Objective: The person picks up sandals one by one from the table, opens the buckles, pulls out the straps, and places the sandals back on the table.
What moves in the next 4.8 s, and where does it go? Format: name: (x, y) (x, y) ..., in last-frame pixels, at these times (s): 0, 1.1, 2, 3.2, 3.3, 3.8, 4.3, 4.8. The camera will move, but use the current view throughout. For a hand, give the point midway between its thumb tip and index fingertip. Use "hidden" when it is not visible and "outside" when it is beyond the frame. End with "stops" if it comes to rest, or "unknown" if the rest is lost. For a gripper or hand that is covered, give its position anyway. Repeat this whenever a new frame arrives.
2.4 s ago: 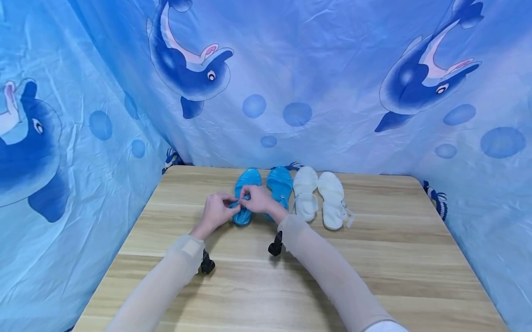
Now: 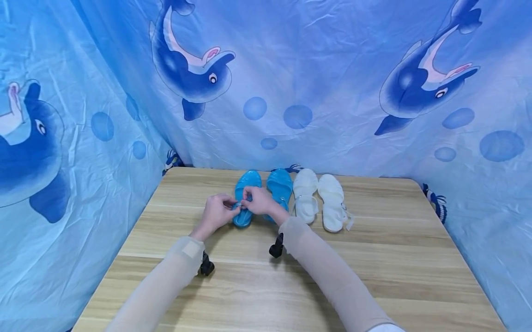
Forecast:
left hand: (233, 206) (234, 192) (237, 202) stops

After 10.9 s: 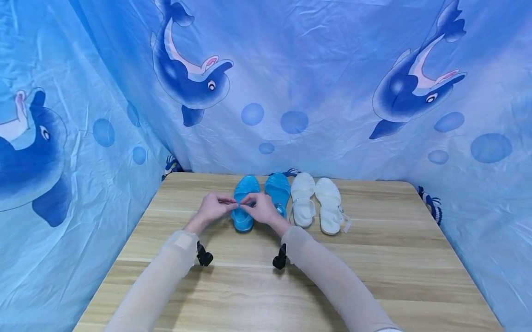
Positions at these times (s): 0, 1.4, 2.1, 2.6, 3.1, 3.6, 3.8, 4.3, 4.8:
blue sandal: (278, 197) (278, 197) (278, 197) (278, 197) (278, 197) (276, 199) (278, 197) (275, 199) (279, 231)
left hand: (232, 204) (232, 202) (230, 200) (229, 201) (234, 183) (267, 180) (268, 179) (264, 177) (267, 209)
right hand: (234, 206) (237, 200) (240, 200) (243, 199) (252, 190) (263, 219) (265, 220) (265, 228) (275, 269)

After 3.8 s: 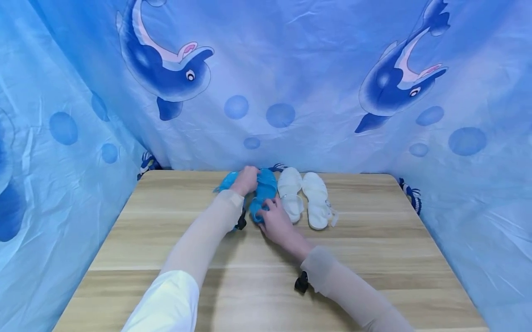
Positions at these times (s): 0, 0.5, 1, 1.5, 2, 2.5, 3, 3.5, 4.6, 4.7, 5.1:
blue sandal: (264, 195) (262, 197) (267, 231) (269, 237) stops
left hand: (253, 176) (250, 174) (254, 208) (274, 240) (272, 243) (273, 244) (273, 245) (274, 244) stops
right hand: (252, 220) (252, 228) (265, 271) (276, 254) (280, 247) (279, 247) (277, 246) stops

